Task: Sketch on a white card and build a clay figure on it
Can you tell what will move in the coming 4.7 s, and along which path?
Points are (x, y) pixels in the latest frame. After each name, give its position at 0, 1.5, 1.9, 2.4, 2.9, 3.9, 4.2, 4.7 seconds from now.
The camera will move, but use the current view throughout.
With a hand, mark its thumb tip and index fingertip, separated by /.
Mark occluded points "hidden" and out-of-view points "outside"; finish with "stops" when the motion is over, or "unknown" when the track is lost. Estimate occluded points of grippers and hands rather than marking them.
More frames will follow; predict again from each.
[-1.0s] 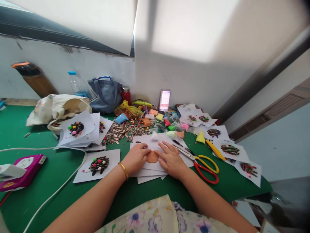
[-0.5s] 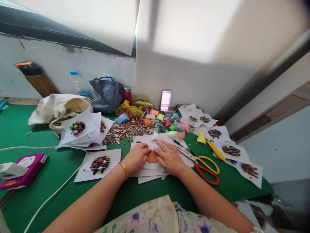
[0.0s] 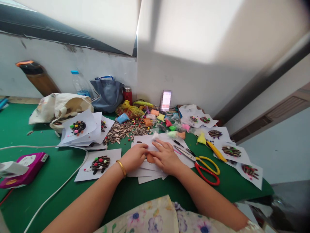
left hand: (144, 154)/(150, 154) (142, 152)/(149, 149) (146, 157)/(155, 153) (149, 157)/(154, 153) (150, 166)/(155, 147) (150, 168)/(152, 145) (149, 168)/(152, 147) (149, 166)/(153, 150)
right hand: (155, 158)/(150, 152) (153, 159)/(147, 153) (161, 159)/(156, 152) (162, 163)/(157, 152) (161, 165)/(158, 151) (155, 164)/(153, 149) (155, 164)/(153, 148) (159, 157)/(156, 153)

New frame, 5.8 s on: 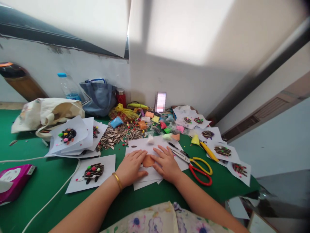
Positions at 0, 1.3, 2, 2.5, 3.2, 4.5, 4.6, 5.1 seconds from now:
small plastic bag of peach clay: (176, 137) (176, 137) (176, 137) (176, 137) (176, 137) (155, 151) stops
left hand: (146, 172)/(148, 152) (144, 172)/(146, 158) (145, 176)/(148, 155) (147, 174)/(148, 154) (148, 176)/(146, 153) (149, 153)/(150, 149) (148, 153)/(149, 149) (146, 154)/(148, 152)
right hand: (153, 165)/(150, 157) (156, 170)/(153, 160) (153, 172)/(153, 157) (165, 157)/(162, 158) (168, 151)/(169, 152) (153, 155)/(151, 144) stops

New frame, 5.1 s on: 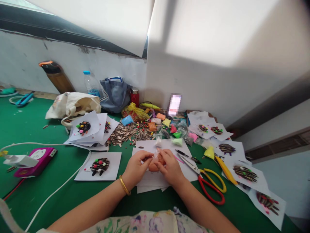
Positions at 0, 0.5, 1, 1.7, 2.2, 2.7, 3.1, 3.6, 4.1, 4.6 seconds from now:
small plastic bag of peach clay: (159, 157) (158, 157) (158, 157) (157, 159) (154, 162) stops
left hand: (150, 158)/(154, 157) (153, 164)/(159, 155) (153, 163)/(156, 155) (149, 153)/(149, 152) (150, 157)/(150, 162) (147, 153)/(147, 159) (149, 156)/(149, 162) (151, 158)/(150, 163) (146, 152)/(146, 159) (148, 153)/(147, 160)
right hand: (156, 161)/(156, 149) (156, 161)/(156, 151) (156, 165)/(155, 149) (155, 165)/(155, 154) (152, 165)/(153, 162) (157, 162)/(156, 160) (155, 161)/(154, 160) (156, 161)/(155, 161) (157, 160)/(156, 157) (151, 166)/(151, 160)

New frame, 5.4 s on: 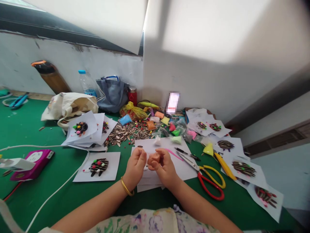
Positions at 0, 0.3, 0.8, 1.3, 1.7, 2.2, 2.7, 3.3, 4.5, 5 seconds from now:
small plastic bag of peach clay: (155, 159) (161, 154) (171, 147) (177, 145) (182, 143) stops
left hand: (144, 151)/(145, 156) (151, 157)/(150, 163) (145, 152)/(144, 154) (148, 171)/(153, 160) (144, 175)/(148, 153) (137, 170)/(142, 162) (132, 162)/(132, 162) (142, 164)/(149, 160) (139, 164)/(148, 161) (149, 173)/(158, 168)
right hand: (154, 162)/(156, 153) (152, 165)/(151, 161) (175, 146)/(174, 145) (174, 151)/(172, 143) (158, 173)/(157, 154) (157, 171)/(157, 154) (157, 171)/(157, 153) (157, 171)/(157, 153) (157, 171)/(157, 153) (159, 165)/(158, 153)

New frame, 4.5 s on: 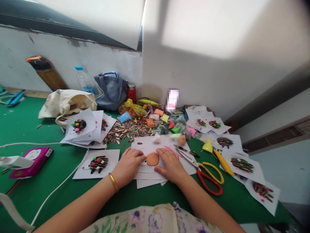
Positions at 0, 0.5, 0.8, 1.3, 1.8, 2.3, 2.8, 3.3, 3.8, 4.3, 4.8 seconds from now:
small plastic bag of black clay: (199, 136) (199, 136) (199, 136) (199, 136) (199, 136) (186, 140) (173, 144) (157, 150) (157, 153) (157, 156) (156, 161)
left hand: (138, 161)/(148, 158) (149, 170)/(157, 165) (145, 169)/(151, 156) (145, 167)/(149, 154) (143, 159)/(139, 164) (144, 158)/(141, 163) (145, 156)/(143, 160) (150, 151)/(149, 149) (148, 153)/(152, 152) (150, 156)/(151, 156) (153, 160)/(155, 157)
right hand: (156, 168)/(156, 151) (158, 162)/(157, 150) (157, 163)/(157, 150) (165, 153)/(163, 153) (163, 130)/(165, 128) (189, 135)/(190, 132) (189, 138)/(191, 132) (159, 156)/(154, 146) (155, 157)/(154, 154) (153, 160)/(154, 155) (155, 155)/(154, 158)

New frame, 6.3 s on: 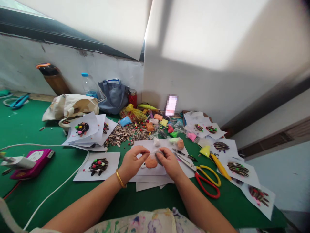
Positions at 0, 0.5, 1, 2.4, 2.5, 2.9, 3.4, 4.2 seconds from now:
small plastic bag of peach clay: (180, 144) (187, 142) stops
small plastic bag of black clay: (159, 157) (167, 143) stops
left hand: (149, 153)/(149, 154) (145, 149)/(145, 150) (148, 153)/(148, 155) (149, 176)/(153, 153) stops
right hand: (157, 154)/(157, 154) (169, 146)/(169, 140) (154, 157)/(150, 151) (165, 166)/(161, 159) (164, 164)/(160, 155) (167, 163)/(162, 158) (163, 164)/(159, 157) (167, 162)/(162, 155)

